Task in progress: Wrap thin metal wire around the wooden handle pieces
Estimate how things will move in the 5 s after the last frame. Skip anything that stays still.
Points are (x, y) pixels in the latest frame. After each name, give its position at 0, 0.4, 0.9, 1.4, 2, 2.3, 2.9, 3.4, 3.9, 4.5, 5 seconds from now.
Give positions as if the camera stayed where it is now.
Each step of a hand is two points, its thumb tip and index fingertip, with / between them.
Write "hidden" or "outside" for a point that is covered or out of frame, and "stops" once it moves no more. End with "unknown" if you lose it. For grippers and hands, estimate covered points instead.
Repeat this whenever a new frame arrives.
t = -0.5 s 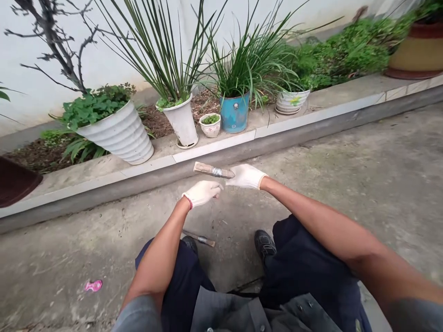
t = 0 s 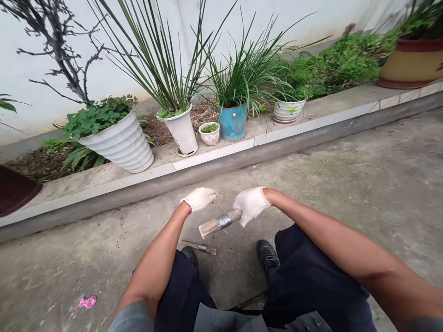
wooden handle piece with wire coil: (228, 219) (227, 204) (225, 188) (242, 205) (223, 187) (226, 213) (225, 200) (224, 191) (240, 203) (224, 185) (232, 220)
thin metal wire: (223, 214) (226, 200) (220, 190) (229, 209) (219, 189) (222, 211) (226, 193) (219, 192) (229, 206) (219, 186) (224, 217)
left hand: (216, 197)/(217, 203) (223, 204)/(217, 213) (220, 204)/(215, 211) (221, 202)/(215, 212) (221, 200)/(217, 209) (219, 197)/(216, 203) (223, 201)/(217, 208) (220, 200)/(217, 207) (221, 202)/(216, 208) (217, 194)/(215, 201) (219, 198)/(215, 203)

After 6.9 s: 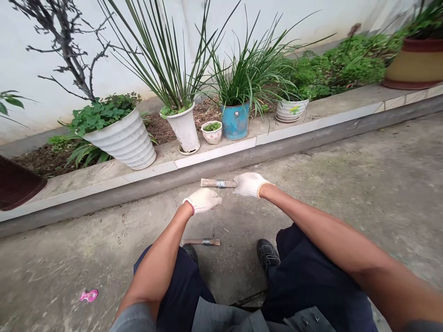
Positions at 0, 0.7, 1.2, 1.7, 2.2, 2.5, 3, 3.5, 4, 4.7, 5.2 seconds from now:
wooden handle piece with wire coil: (228, 184) (232, 215) (232, 183) (226, 193) (243, 191) (229, 178) (229, 208) (236, 181) (230, 206) (229, 173) (236, 214)
wooden handle piece with wire coil: (203, 242) (203, 242) (204, 243) (204, 242) (205, 246) (205, 246) (204, 251) (203, 252) stops
thin metal wire: (221, 186) (226, 212) (223, 185) (223, 193) (231, 194) (223, 180) (225, 206) (226, 186) (226, 204) (224, 176) (229, 213)
left hand: (220, 200)/(215, 209) (219, 199)/(215, 203) (221, 197)/(216, 204) (217, 193)/(216, 195) (224, 197)/(217, 203) (220, 194)/(215, 201) (220, 189)/(217, 194) (229, 200)/(220, 209) (216, 198)/(211, 202) stops
right hand: (235, 192)/(239, 189) (250, 223)/(251, 218) (238, 192)/(241, 189) (237, 208)/(241, 206) (246, 200)/(245, 194) (234, 188)/(239, 187) (245, 219)/(248, 215) (240, 189)/(242, 185) (245, 215)/(247, 210) (235, 185)/(241, 183) (251, 221)/(251, 215)

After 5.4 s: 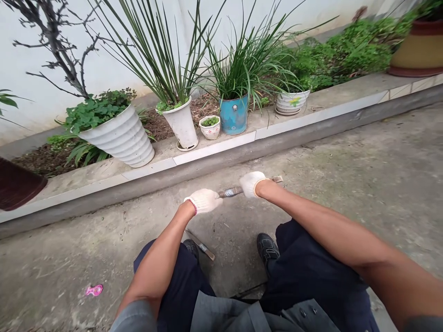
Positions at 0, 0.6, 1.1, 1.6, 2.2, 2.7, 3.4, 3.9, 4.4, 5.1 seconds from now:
wooden handle piece with wire coil: (232, 203) (226, 186) (240, 189) (225, 180) (239, 202) (224, 179) (239, 196) (225, 179) (226, 213) (237, 195)
thin metal wire: (228, 193) (223, 186) (227, 193) (220, 180) (228, 206) (219, 181) (227, 200) (217, 182) (224, 211) (226, 200)
left hand: (222, 201)/(215, 207) (217, 191)/(214, 195) (223, 199)/(215, 206) (218, 191)/(216, 196) (221, 202)/(218, 201) (217, 194)/(211, 201) (222, 200)/(215, 206) (223, 197)/(216, 206) (222, 201)/(217, 199) (223, 199)/(214, 209)

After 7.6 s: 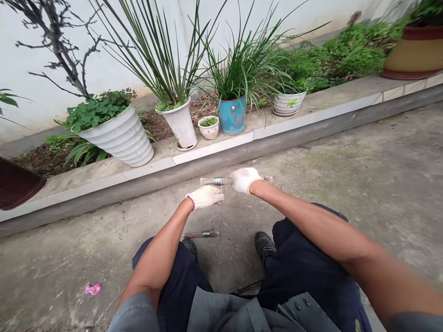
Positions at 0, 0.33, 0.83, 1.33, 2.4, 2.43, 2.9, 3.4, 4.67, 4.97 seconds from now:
wooden handle piece with wire coil: hidden (221, 184) (236, 210) (226, 177) (226, 177) (225, 177) (223, 196) (232, 183) (224, 177) (220, 182)
thin metal wire: (219, 184) (216, 186) (227, 211) (218, 179) (218, 181) (217, 180) (220, 196) (221, 185) (217, 179) (216, 182)
left hand: (223, 199)/(219, 205) (220, 201)/(216, 204) (220, 197)/(214, 201) (218, 198)/(212, 204) (218, 199)/(211, 207) (218, 199)/(211, 208) (213, 191)/(209, 196) (219, 196)/(211, 206) (214, 192)/(209, 199) (212, 190)/(208, 195)

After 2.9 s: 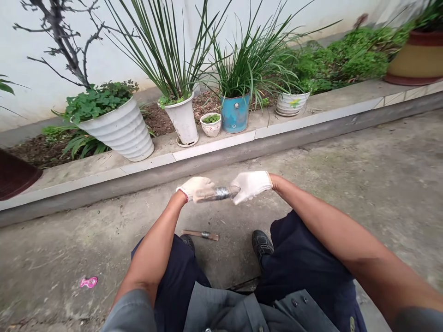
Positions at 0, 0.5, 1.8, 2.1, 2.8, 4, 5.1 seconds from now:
wooden handle piece with wire coil: (224, 193) (233, 180) (225, 174) (221, 179) (235, 182) hidden (227, 179)
thin metal wire: (221, 193) (221, 182) (218, 175) (217, 179) (223, 184) (217, 182) (219, 182)
left hand: (214, 188)/(209, 192) (220, 193)/(212, 202) (215, 188)/(209, 196) (213, 187)/(209, 191) (220, 196)/(214, 204) (221, 196)/(215, 205) (224, 197)/(216, 205)
right hand: (236, 204)/(241, 199) (236, 188)/(238, 185) (230, 183)/(235, 180) (227, 191)/(234, 189) (237, 191)/(239, 186) unknown

